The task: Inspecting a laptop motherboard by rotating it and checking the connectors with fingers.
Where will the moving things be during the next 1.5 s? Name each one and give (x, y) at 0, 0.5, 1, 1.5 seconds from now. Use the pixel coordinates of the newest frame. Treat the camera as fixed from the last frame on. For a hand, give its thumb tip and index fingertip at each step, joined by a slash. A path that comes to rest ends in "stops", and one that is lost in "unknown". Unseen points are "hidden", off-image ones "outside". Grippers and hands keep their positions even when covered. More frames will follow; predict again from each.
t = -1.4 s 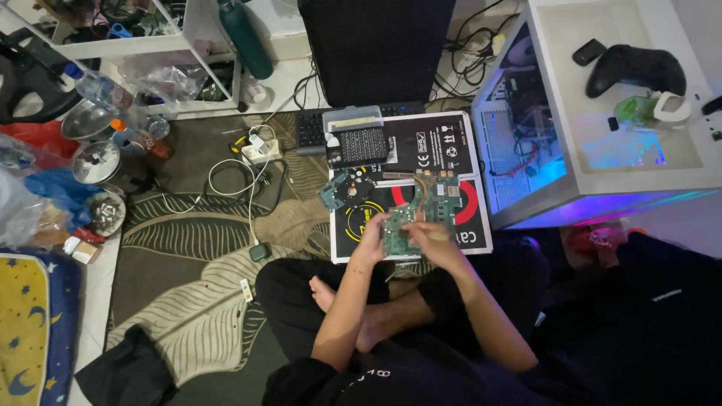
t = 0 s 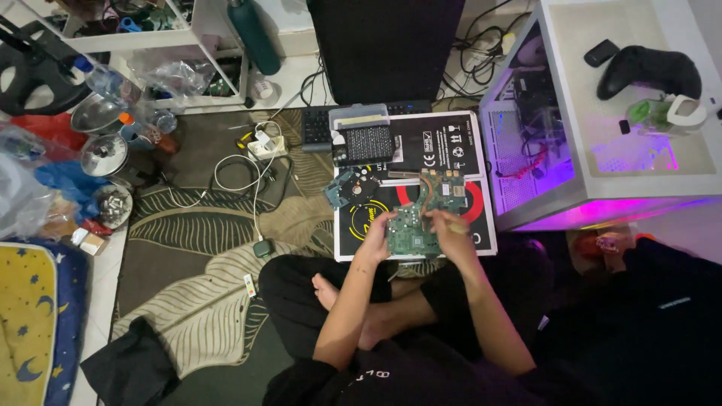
right hand: (433, 216)/(424, 217) (424, 226)/(419, 225) (428, 220)/(421, 221) (423, 227)/(416, 231)

